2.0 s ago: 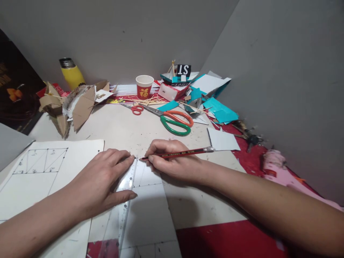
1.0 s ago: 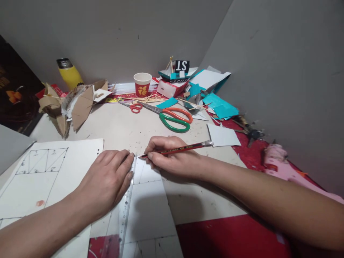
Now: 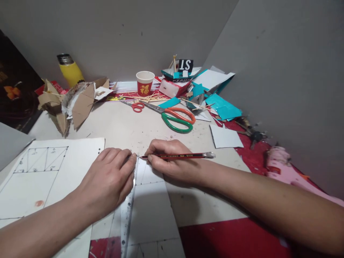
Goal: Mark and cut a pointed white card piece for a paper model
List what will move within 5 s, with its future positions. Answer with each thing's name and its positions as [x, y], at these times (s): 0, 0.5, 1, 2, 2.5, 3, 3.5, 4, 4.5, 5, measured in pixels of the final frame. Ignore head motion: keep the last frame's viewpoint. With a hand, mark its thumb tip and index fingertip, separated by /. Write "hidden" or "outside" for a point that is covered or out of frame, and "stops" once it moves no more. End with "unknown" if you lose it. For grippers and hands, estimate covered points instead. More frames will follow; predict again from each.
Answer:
red and black pencil: [177, 156] [177, 157] [177, 160] [178, 170] [178, 175] [178, 178] [185, 152] [182, 155] [175, 157] [173, 158]
left hand: [133, 171]/[137, 161] [133, 172]/[137, 163] [133, 171]/[137, 162] [133, 171]/[137, 162] [133, 171]/[137, 161] [133, 171]/[137, 161] [127, 173]/[136, 156] [122, 172]/[131, 163] [122, 175]/[132, 163] [122, 175]/[131, 167]
right hand: [151, 157]/[148, 162] [150, 158]/[149, 164] [150, 162]/[150, 169] [150, 174]/[149, 181] [150, 179]/[151, 187] [149, 183]/[149, 191] [147, 151]/[143, 157] [143, 156]/[139, 163] [143, 160]/[137, 166] [142, 161]/[136, 167]

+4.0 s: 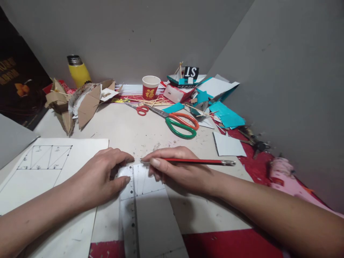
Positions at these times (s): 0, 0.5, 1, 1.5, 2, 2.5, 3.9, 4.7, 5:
red and black pencil: [187, 161] [180, 163] [178, 163] [178, 163] [178, 163] [185, 156] [199, 148] [197, 138] [193, 139]
clear plastic ruler: [128, 218] [129, 218] [129, 217] [129, 217] [129, 217] [130, 217] [153, 159] [166, 155] [170, 163]
white card with pencil lines: [154, 219] [153, 218] [153, 218] [153, 218] [153, 217] [154, 217] [147, 217] [155, 219] [141, 190]
left hand: [125, 174]/[134, 166] [125, 177]/[136, 166] [125, 177]/[134, 170] [126, 178]/[133, 171] [127, 178]/[133, 170] [126, 177]/[133, 169] [120, 140]/[119, 137] [141, 173]/[137, 167] [122, 147]/[118, 144]
right hand: [149, 160]/[143, 166] [147, 164]/[140, 169] [146, 165]/[140, 170] [146, 166]/[140, 171] [146, 165]/[140, 171] [149, 153]/[141, 157] [152, 155]/[153, 156] [157, 136]/[160, 141] [154, 135]/[158, 142]

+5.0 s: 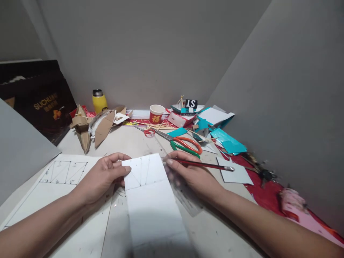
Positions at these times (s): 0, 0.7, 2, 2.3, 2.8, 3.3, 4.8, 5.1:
red and black pencil: [198, 164] [199, 161] [195, 163] [198, 162] [196, 162] [199, 160] [197, 174] [194, 176]
clear plastic ruler: [178, 185] [175, 188] [173, 200] [173, 202] [172, 201] [169, 188] [168, 163] [166, 170]
white card with pencil lines: [153, 209] [139, 210] [138, 213] [139, 211] [138, 214] [141, 205] [127, 222] [132, 222]
left hand: [137, 166]/[132, 163] [146, 185]/[155, 173] [144, 184]/[155, 177] [144, 183]/[154, 180] [144, 186]/[151, 185] [137, 186]/[139, 184] [137, 189]/[141, 188] [125, 171]/[118, 179]
right hand: [164, 158]/[166, 164] [164, 161]/[167, 165] [163, 169]/[164, 165] [165, 162]/[166, 163] [163, 161]/[165, 164] [165, 157]/[167, 159] [169, 161]/[164, 158] [168, 168]/[163, 166]

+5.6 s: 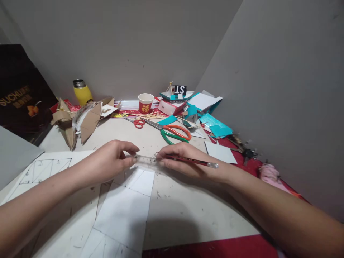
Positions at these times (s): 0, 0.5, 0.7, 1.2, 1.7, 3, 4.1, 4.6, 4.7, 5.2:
red and black pencil: [187, 159] [186, 161] [187, 162] [187, 163] [187, 164] [188, 165] [187, 166] [187, 168] [187, 169] [187, 171]
left hand: [137, 160]/[138, 154] [144, 159]/[146, 161] [145, 158]/[146, 160] [139, 161]/[139, 166] [144, 160]/[146, 164] [142, 160]/[143, 166] [142, 161]/[145, 164] [142, 159]/[145, 162] [141, 158]/[145, 162] [137, 153]/[142, 157]

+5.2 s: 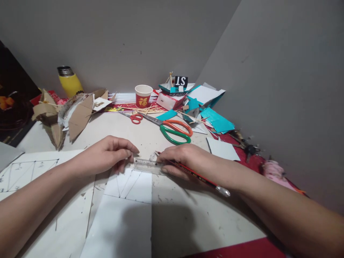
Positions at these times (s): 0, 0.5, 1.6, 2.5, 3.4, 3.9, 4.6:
red and black pencil: [192, 173] [193, 176] [202, 139] [214, 150] [207, 167] [205, 166] [200, 167]
white card with pencil lines: [120, 225] [120, 228] [140, 162] [133, 108] [118, 105] [135, 118] [134, 124]
left hand: [134, 153]/[140, 157] [127, 175]/[127, 170] [111, 127]/[104, 121] [141, 149]/[149, 140] [144, 153]/[150, 145] [149, 160]/[151, 142] [150, 162]/[150, 148]
right hand: [166, 168]/[163, 174] [166, 167]/[165, 176] [175, 121]/[163, 133] [171, 132]/[166, 142] [156, 154]/[162, 168] [156, 154]/[165, 161] [152, 159]/[171, 165]

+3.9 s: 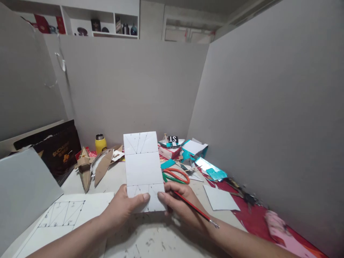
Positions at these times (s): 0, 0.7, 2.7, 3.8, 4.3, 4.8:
red and black pencil: [193, 207] [190, 208] [160, 230] stops
white card with pencil lines: [144, 170] [143, 173] [131, 161] [114, 151] [109, 146] [121, 150]
large green and orange scissors: [172, 175] [172, 175] [172, 175] [167, 171] [171, 190] [177, 222]
left hand: [151, 194]/[154, 185] [152, 196]/[154, 189] [142, 180]/[143, 174] [131, 167]/[130, 163] [126, 162]/[126, 150] [133, 170]/[132, 155]
right hand: [156, 192]/[164, 200] [154, 196]/[167, 203] [158, 211]/[145, 204] [175, 184]/[171, 179] unknown

